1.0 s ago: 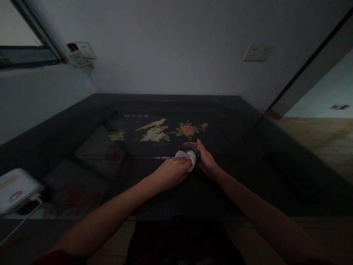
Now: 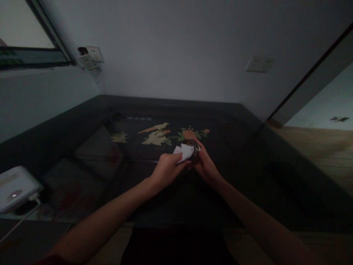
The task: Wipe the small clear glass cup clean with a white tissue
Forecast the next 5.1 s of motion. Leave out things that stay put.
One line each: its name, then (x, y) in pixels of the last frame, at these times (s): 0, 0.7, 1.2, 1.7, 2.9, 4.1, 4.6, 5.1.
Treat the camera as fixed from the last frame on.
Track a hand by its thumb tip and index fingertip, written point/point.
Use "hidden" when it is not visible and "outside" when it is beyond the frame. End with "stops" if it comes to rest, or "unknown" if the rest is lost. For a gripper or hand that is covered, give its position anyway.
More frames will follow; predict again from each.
small clear glass cup: (192, 151) (198, 156) (198, 158) (197, 158) (195, 159) stops
white tissue: (184, 152) (191, 160) (189, 156) (192, 163) (191, 165) (188, 164) (188, 163) (188, 161)
left hand: (187, 161)/(182, 167) (189, 174)/(193, 174) (189, 168)/(194, 163) (196, 173)/(196, 177) (194, 176)/(194, 177) (189, 175)/(190, 177) (188, 175)/(189, 176) (189, 173)/(193, 170)
right hand: (199, 149)/(194, 139) (203, 145)/(192, 149) (202, 145)/(190, 148) (201, 146)/(191, 152) stops

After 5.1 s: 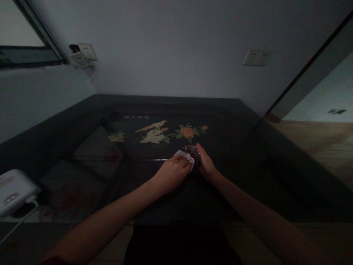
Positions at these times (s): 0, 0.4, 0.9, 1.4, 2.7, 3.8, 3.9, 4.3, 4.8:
left hand: (187, 170)/(191, 167) (194, 169)/(197, 168) (187, 167)/(190, 165) (187, 173)/(189, 175) (192, 168)/(193, 173) (189, 173)/(190, 177) (192, 173)/(195, 173) (187, 171)/(191, 169) (184, 174)/(189, 173)

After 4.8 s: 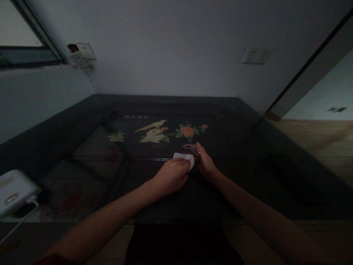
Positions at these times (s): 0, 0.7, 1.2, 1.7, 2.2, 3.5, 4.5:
left hand: (184, 173)/(188, 172) (186, 168)/(192, 166) (185, 174)/(188, 176) (185, 172)/(189, 174) (185, 167)/(190, 160) (186, 168)/(190, 160) (188, 169)/(192, 165)

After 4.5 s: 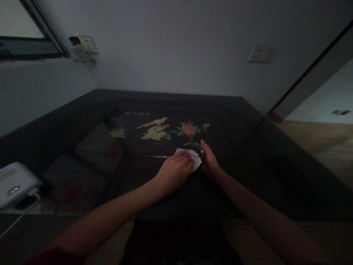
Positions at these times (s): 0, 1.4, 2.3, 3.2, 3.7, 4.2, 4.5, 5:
left hand: (190, 167)/(195, 163) (190, 172)/(193, 172) (191, 166)/(196, 158) (191, 167)/(199, 156) (195, 170)/(198, 158) (198, 174)/(195, 171) (201, 176)/(201, 161) (200, 176)/(201, 159)

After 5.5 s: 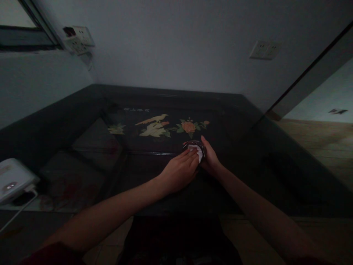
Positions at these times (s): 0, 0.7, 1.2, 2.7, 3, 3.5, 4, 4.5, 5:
left hand: (198, 169)/(201, 158) (196, 170)/(200, 161) (194, 170)/(196, 154) (197, 170)/(198, 154) (196, 167)/(195, 154) (196, 166)/(195, 156) (194, 164)/(195, 153) (200, 173)/(201, 166) (196, 169)/(195, 155)

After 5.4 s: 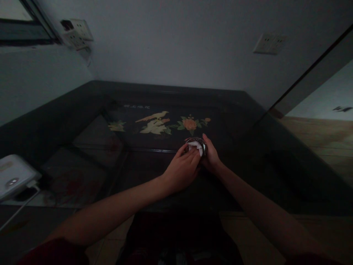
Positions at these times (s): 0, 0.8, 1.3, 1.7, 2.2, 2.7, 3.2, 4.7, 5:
white tissue: (196, 147) (195, 147) (194, 147) (199, 147) (196, 150) (195, 146) (197, 146) (193, 151) (184, 137)
left hand: (199, 167)/(203, 154) (198, 165)/(199, 152) (197, 163)/(198, 152) (199, 164)/(202, 154) (198, 163)/(198, 157) (198, 162)/(199, 150) (201, 166)/(203, 154) (195, 160)/(190, 164) (187, 137)/(186, 136)
right hand: (201, 132)/(188, 138) (200, 133)/(189, 137) (200, 134)/(190, 139) (202, 134)/(189, 136) (200, 133)/(186, 137) (201, 134)/(188, 135) (202, 134)/(189, 136) (199, 133)/(189, 139) (208, 133)/(195, 136)

